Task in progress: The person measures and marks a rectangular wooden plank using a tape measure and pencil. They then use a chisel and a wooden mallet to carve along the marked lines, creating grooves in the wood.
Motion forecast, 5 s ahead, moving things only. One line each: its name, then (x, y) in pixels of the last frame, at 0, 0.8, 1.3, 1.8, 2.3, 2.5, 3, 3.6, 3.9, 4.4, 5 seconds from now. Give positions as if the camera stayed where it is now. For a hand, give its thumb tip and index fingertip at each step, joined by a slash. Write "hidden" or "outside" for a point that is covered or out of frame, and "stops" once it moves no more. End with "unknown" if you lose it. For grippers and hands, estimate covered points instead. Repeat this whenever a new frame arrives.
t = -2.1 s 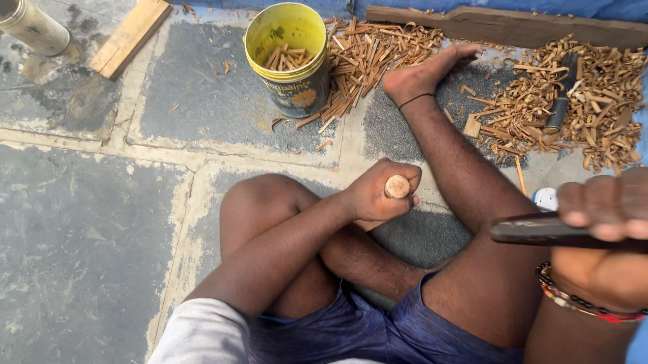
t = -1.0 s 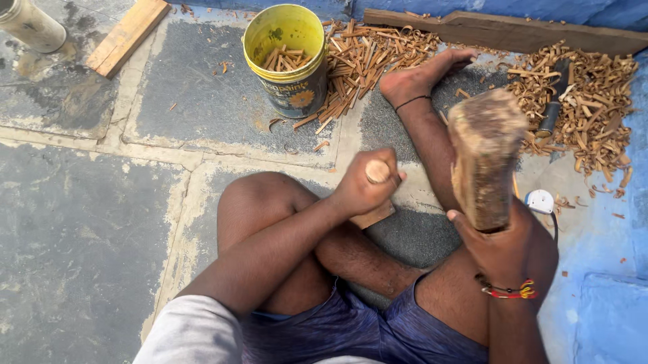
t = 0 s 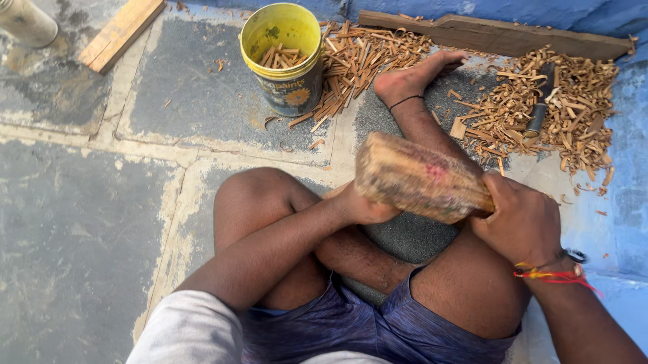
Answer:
wooden-handled chisel: (393, 171) (422, 159) (419, 149) (418, 150) (414, 146) (413, 144) (414, 147) (417, 149) (422, 151) (399, 165) (383, 137)
wooden mallet: (435, 184) (480, 156) (479, 155) (572, 223) (452, 147) (547, 124) (461, 146) (464, 158) (588, 198) (498, 175) (535, 164)
left hand: (409, 192)/(406, 181) (444, 169)/(433, 167) (442, 158)/(423, 159) (433, 162)/(424, 159) (430, 147)/(429, 135) (426, 153)/(414, 154) (424, 158)/(422, 155) (438, 154)/(439, 148) (430, 163)/(423, 162) (420, 173)/(402, 172) (412, 138)/(391, 143)
right hand: (479, 203)/(483, 180) (454, 194)/(450, 195) (453, 194)/(449, 195) (585, 213)/(601, 211) (489, 187)/(507, 185) (520, 183)/(534, 186) (486, 191)/(507, 172) (487, 202)/(509, 181) (570, 172)/(581, 172) (489, 231)/(515, 218) (504, 223)/(512, 214)

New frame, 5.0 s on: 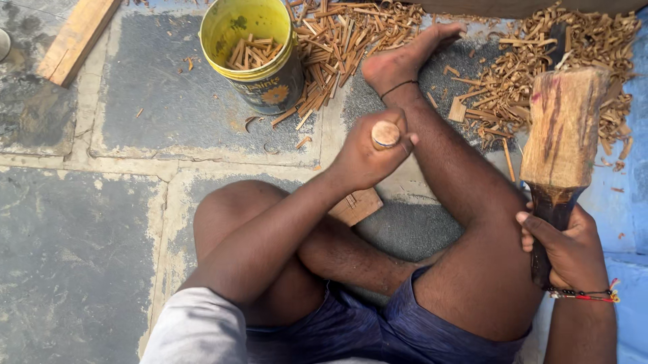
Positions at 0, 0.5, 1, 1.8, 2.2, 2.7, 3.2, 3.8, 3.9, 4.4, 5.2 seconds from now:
wooden-handled chisel: (383, 140) (399, 144) (393, 138) (409, 149) (392, 143) (414, 165) (423, 167) (430, 163) (434, 154) (435, 154) (391, 153)
wooden mallet: (559, 152) (550, 152) (588, 151) (577, 144) (572, 140) (638, 170) (624, 132) (575, 138) (630, 215) (470, 153) (534, 131)
left hand: (415, 140)/(392, 146) (426, 151)/(401, 155) (417, 143)/(402, 149) (433, 155)/(421, 158) (417, 146)/(400, 152) (433, 172)/(420, 174) (441, 178)/(425, 177) (452, 175)/(435, 175) (454, 166)/(440, 168) (453, 168)/(455, 161) (417, 164)/(399, 165)
right hand: (521, 219)/(531, 208) (518, 216)/(529, 206) (528, 218)/(551, 208) (455, 164)/(459, 153) (473, 158)/(488, 147) (494, 198)/(520, 183) (550, 189)/(578, 192) (515, 205)/(542, 198) (572, 200)/(589, 189) (481, 218)/(503, 199) (476, 203)/(477, 195)

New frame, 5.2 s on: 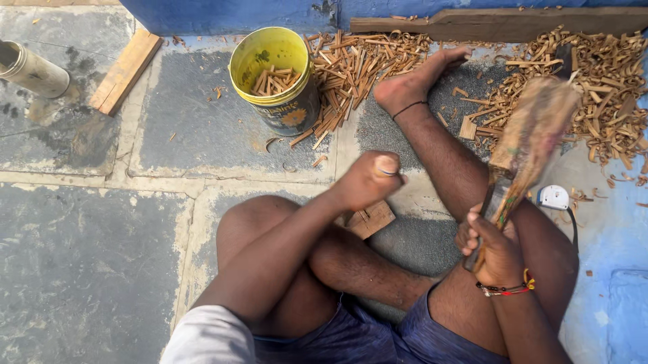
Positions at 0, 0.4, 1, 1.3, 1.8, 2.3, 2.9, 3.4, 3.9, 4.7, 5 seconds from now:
wooden-handled chisel: (383, 169) (384, 171) (379, 173) (375, 181) (376, 186) (371, 189) (369, 192) (374, 188) (383, 197) (413, 166) (427, 161)
wooden mallet: (524, 147) (572, 152) (531, 153) (576, 163) (550, 141) (520, 118) (435, 160) (540, 155) (539, 157) (538, 159) (563, 160)
left hand: (408, 179)/(391, 180) (409, 181)/(388, 180) (406, 182)/(389, 183) (398, 189)/(381, 189) (397, 197)/(379, 193) (393, 201)/(379, 197) (389, 199)/(388, 194) (399, 194)/(378, 194) (405, 205)/(385, 202) (441, 176)/(423, 180) (453, 171)/(439, 173)
right hand: (472, 218)/(474, 210) (480, 216)/(493, 206) (471, 224)/(475, 219) (498, 237)/(508, 222) (445, 161)/(456, 142) (471, 189)/(490, 169) (491, 198)/(502, 179) (464, 222)/(475, 216) (421, 121)/(435, 116) (483, 213)/(488, 216) (501, 218)/(503, 219)

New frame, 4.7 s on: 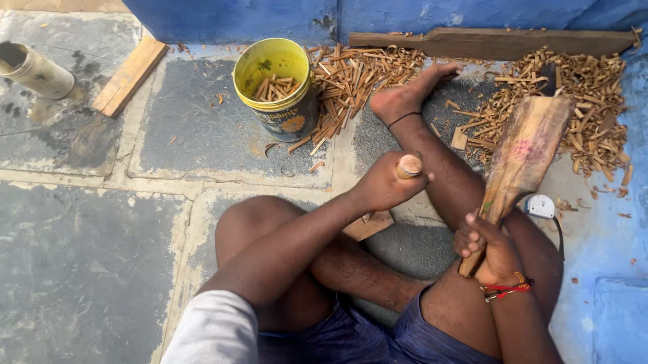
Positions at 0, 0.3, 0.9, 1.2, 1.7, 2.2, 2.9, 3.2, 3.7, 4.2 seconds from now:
wooden-handled chisel: (406, 170) (419, 165) (420, 172) (421, 175) (415, 167) (407, 170) (382, 150) (389, 151) (383, 148) (382, 146)
wooden mallet: (518, 167) (541, 168) (592, 238) (611, 238) (641, 236) (469, 168) (549, 138) (569, 140) (618, 251) hidden
left hand: (432, 179)/(415, 183) (443, 175)/(430, 177) (430, 182)/(426, 180) (427, 184)/(422, 182) (422, 178)/(420, 178) (418, 184)/(417, 179) (410, 149)/(400, 157) (416, 154)/(404, 162) (410, 147)/(403, 153) (408, 147)/(401, 153)
right hand: (470, 216)/(474, 220) (486, 220)/(488, 221) (499, 226)/(508, 224) (470, 203)/(483, 197) (580, 221)/(589, 239) (493, 221)/(514, 211) (512, 211)/(528, 204) (518, 213)/(536, 209) (591, 232)/(603, 245) unknown

